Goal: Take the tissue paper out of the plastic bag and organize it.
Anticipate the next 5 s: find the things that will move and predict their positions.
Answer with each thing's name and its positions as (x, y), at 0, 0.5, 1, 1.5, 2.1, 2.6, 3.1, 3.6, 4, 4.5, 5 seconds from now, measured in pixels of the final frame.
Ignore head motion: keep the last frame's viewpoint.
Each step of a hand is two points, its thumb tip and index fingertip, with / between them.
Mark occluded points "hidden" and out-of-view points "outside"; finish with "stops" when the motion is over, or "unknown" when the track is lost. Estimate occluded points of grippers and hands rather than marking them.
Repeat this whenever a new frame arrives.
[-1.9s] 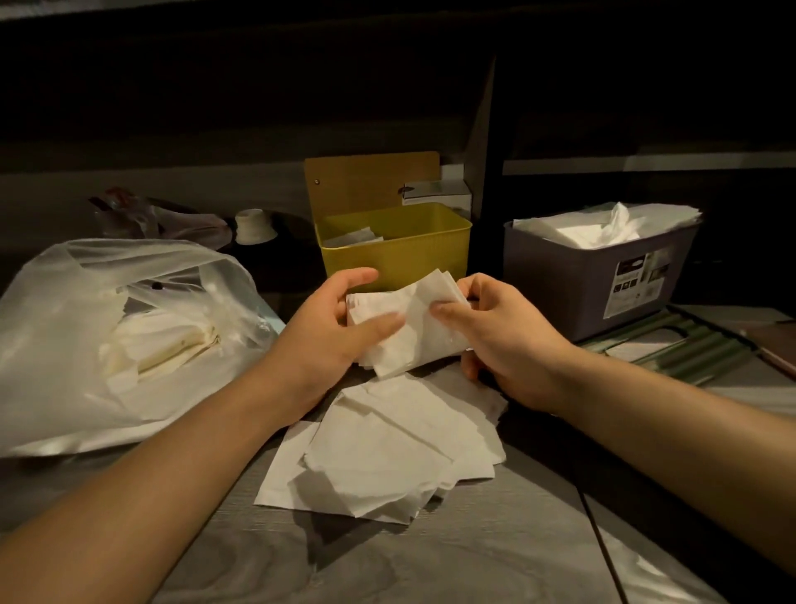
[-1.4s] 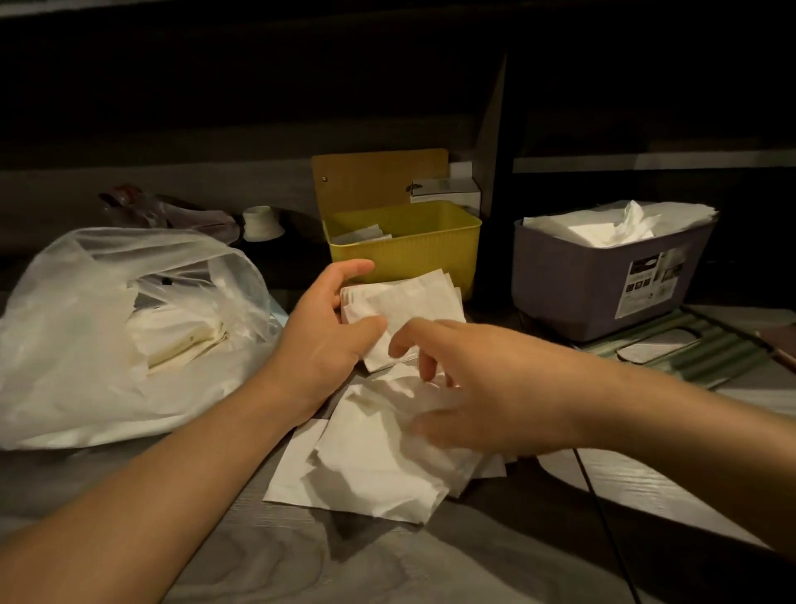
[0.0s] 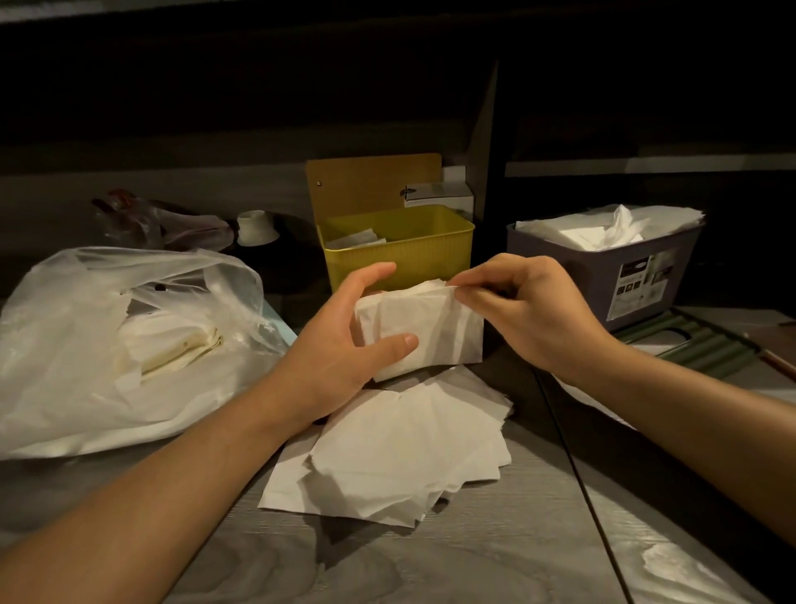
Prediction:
stack of folded white tissues: (413, 326) (413, 331) (414, 324) (412, 316) (402, 314) (403, 309) (395, 308) (385, 323) (404, 324) (398, 319) (402, 328)
white tissue sheet: (404, 438) (404, 438) (404, 438) (404, 438) (404, 438) (391, 417) (402, 385) (425, 307) (436, 320) (451, 313) (450, 304)
left hand: (415, 333)/(394, 258) (415, 336)/(396, 258) (398, 350)/(389, 244) (400, 340)/(369, 223) (386, 322)/(372, 259) (388, 326)/(378, 263) (386, 325)/(381, 274) (400, 326)/(386, 281) (395, 295)/(388, 269) (372, 313)/(374, 281) (360, 302)/(374, 275)
right hand: (457, 287)/(441, 281) (464, 310)/(457, 283) (447, 324)/(439, 243) (446, 318)/(445, 236) (431, 385)/(407, 359) (418, 387)/(417, 372) (433, 346)/(433, 340) (449, 294)/(439, 295) (441, 298)/(438, 296) (473, 283)/(461, 286) (479, 289)/(473, 295)

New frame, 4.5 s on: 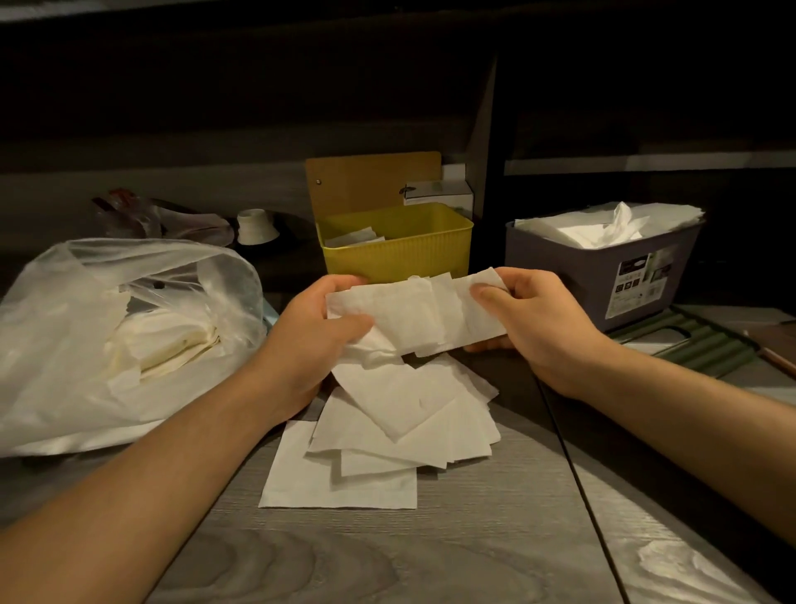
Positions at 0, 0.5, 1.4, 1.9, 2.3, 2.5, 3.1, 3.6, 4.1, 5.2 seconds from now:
stack of folded white tissues: (396, 318) (400, 327) (405, 329) (408, 323) (387, 334) (392, 334) (394, 315) (397, 312) (397, 310) (394, 317)
white tissue sheet: (448, 311) (447, 302) (478, 303) (478, 228) (437, 312) (431, 317) hidden hidden hidden hidden
left hand: (370, 311)/(372, 279) (358, 301)/(372, 274) (388, 299)/(385, 298) (390, 307)/(384, 283) (394, 305)/(399, 284) (404, 306)/(396, 282) (370, 293)/(359, 263) (371, 299)/(365, 276) (367, 298)/(368, 278) (386, 323)/(385, 284)
right hand: (470, 281)/(458, 284) (476, 288)/(471, 293) (464, 297)/(451, 286) (494, 201)/(490, 200) (439, 280)/(427, 289) (430, 284)/(415, 297) (411, 345)/(427, 364) (446, 353)/(431, 359) (447, 401)/(427, 400) (453, 299)/(424, 273)

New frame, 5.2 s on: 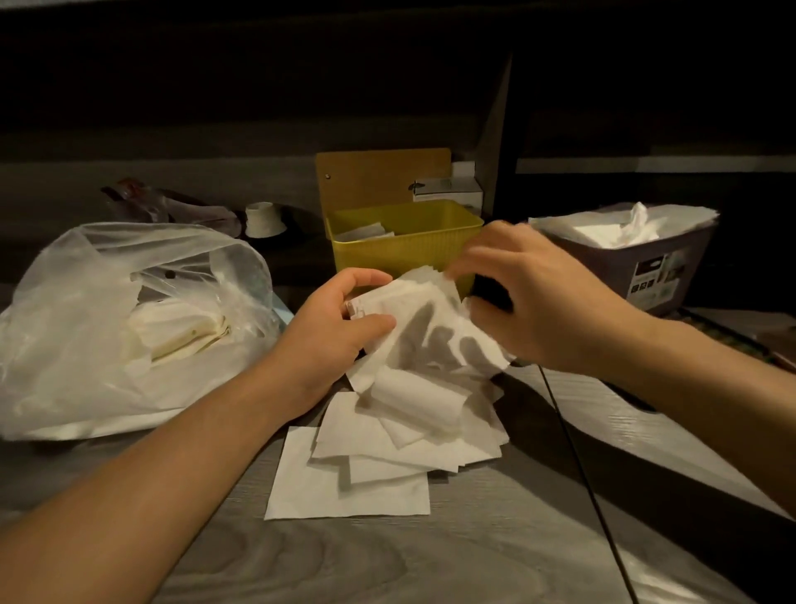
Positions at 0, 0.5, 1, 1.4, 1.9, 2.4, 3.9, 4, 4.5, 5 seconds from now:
stack of folded white tissues: (404, 311) (405, 296) (406, 298) (406, 297) (409, 305) (393, 319) (394, 305) (405, 313) (406, 314) (406, 333)
white tissue sheet: hidden hidden (421, 431) (421, 431) (449, 443) (443, 345) (439, 339) (471, 339) (482, 314) (389, 339)
left hand: (396, 317)/(396, 278) (400, 319)/(398, 276) (396, 313)/(396, 275) (396, 315)/(398, 276) (396, 316)/(399, 276) (374, 319)/(385, 308) (391, 315)/(397, 280) (392, 317)/(396, 281) (394, 312)/(396, 278) (368, 290)/(378, 255)
right hand: (464, 295)/(436, 268) (437, 381)/(361, 361) (455, 395)/(373, 405) (419, 419)/(409, 416) (435, 454)/(420, 460) (424, 268)/(418, 259) (477, 343)/(463, 342) (478, 299)/(472, 300) (466, 254)/(441, 265) (384, 296)/(305, 251)

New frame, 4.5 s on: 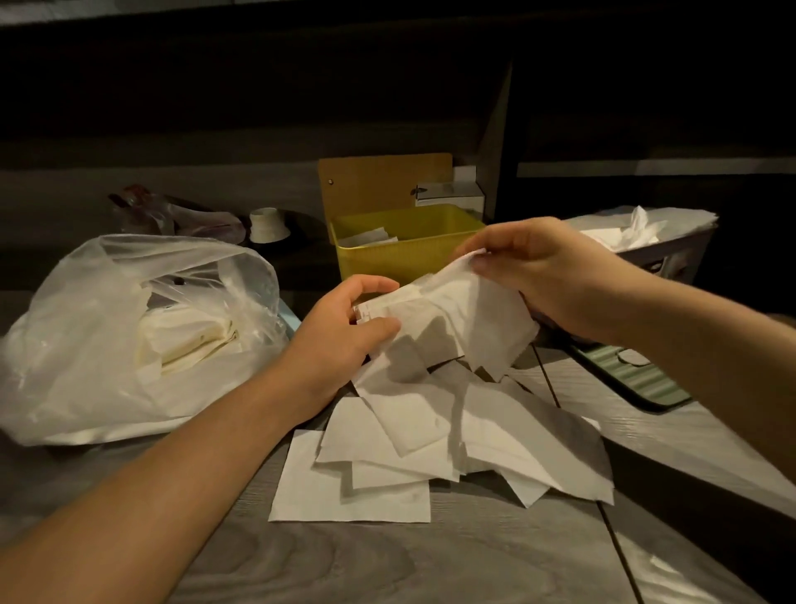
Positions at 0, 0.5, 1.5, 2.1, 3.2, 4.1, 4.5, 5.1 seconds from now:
stack of folded white tissues: (410, 318) (411, 337) (397, 331) (408, 323) (403, 324) (409, 324) (398, 304) (401, 329)
white tissue sheet: (485, 318) (394, 342) hidden hidden hidden hidden hidden hidden
white tissue sheet: (537, 438) (537, 438) (476, 363) (418, 321) hidden hidden hidden hidden
white tissue sheet: (525, 486) (525, 486) (525, 486) (525, 486) (449, 398) (415, 324) hidden hidden
white tissue sheet: hidden hidden hidden (376, 441) (376, 441) (405, 441) (417, 381) (487, 371)
left hand: (398, 315)/(400, 282) (373, 294)/(382, 259) (401, 327)/(392, 269) (392, 316)/(378, 270) (393, 316)/(383, 275) (393, 322)/(385, 277) (395, 320)/(387, 277) (389, 301)/(397, 280)
right hand: (469, 259)/(444, 270) (389, 300)/(311, 256) (473, 307)/(463, 303) (483, 328)/(442, 301) (422, 354)/(412, 334) (413, 474)/(374, 427) (432, 331)/(420, 343) (467, 339)/(447, 310)

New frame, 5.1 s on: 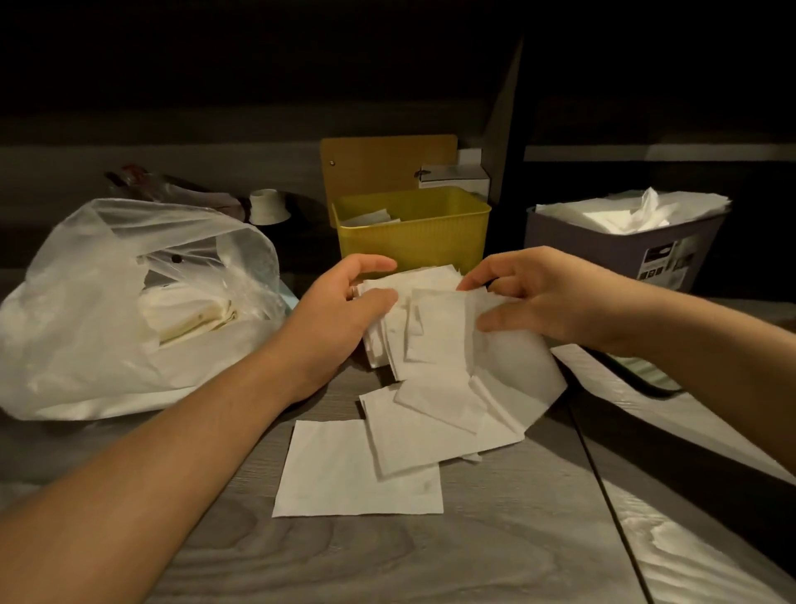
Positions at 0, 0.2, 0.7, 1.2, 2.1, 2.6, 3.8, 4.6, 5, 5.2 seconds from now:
stack of folded white tissues: (404, 311) (415, 308) (409, 315) (417, 317) (420, 321) stops
white tissue sheet: (491, 355) (496, 352) (477, 346) (489, 343) (495, 354) (491, 368) (512, 397) (531, 378) (525, 353) (522, 363)
left hand: (393, 282)/(401, 261) (408, 269)/(410, 259) (395, 290)/(397, 261) (394, 283)/(411, 274) (393, 285)/(409, 276) stops
right hand: (472, 322)/(451, 292) (458, 294)/(451, 269) (522, 331)/(453, 306) (519, 339)/(506, 336) (497, 316)/(477, 289) (527, 358)/(538, 339) (551, 370)/(505, 370) (536, 341)/(527, 359) (555, 324)/(532, 345) (526, 324)/(528, 350)

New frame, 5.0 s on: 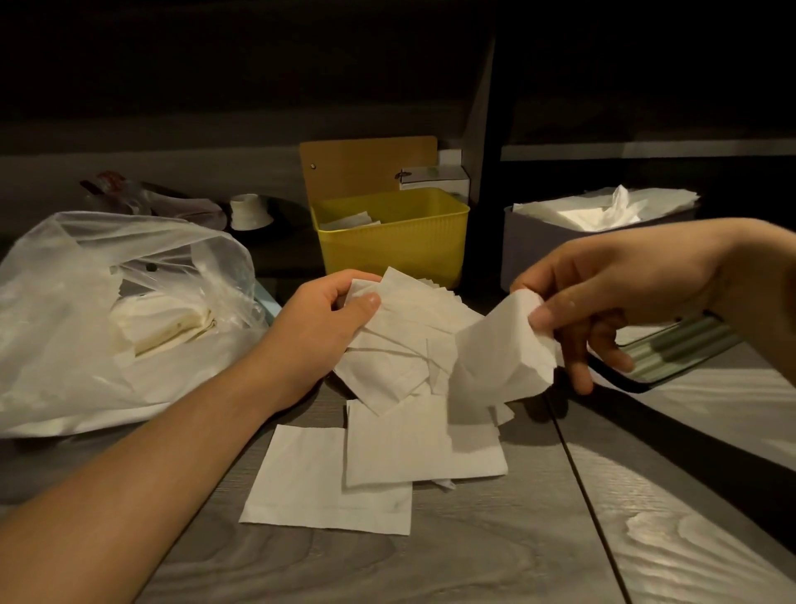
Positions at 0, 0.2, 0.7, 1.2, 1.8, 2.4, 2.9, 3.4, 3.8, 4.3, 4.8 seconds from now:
stack of folded white tissues: (403, 326) (406, 327) (404, 327) (386, 316) (396, 323) (401, 327) (371, 318) (382, 313) (397, 322) (405, 329) (383, 315)
white tissue sheet: (504, 352) (502, 362) (499, 343) (424, 321) (409, 319) hidden hidden hidden hidden hidden hidden
left hand: (374, 291)/(390, 281) (376, 293)/(392, 283) (377, 292)/(393, 283) (382, 300)/(392, 282) (366, 280)/(393, 280) (396, 298)/(388, 271) (382, 294)/(377, 270) (379, 292)/(376, 273) (383, 294)/(378, 268) (402, 307)/(395, 265) (378, 289)/(377, 266)
right hand: (530, 323)/(510, 345) (503, 324)/(506, 350) (510, 308)/(495, 311) (446, 288)/(431, 246) (442, 286)/(429, 257) (443, 305)/(433, 271) (402, 385)/(363, 344) (407, 319)/(392, 324) (452, 224)/(432, 222) (393, 292)/(372, 266) (413, 351)/(382, 319)

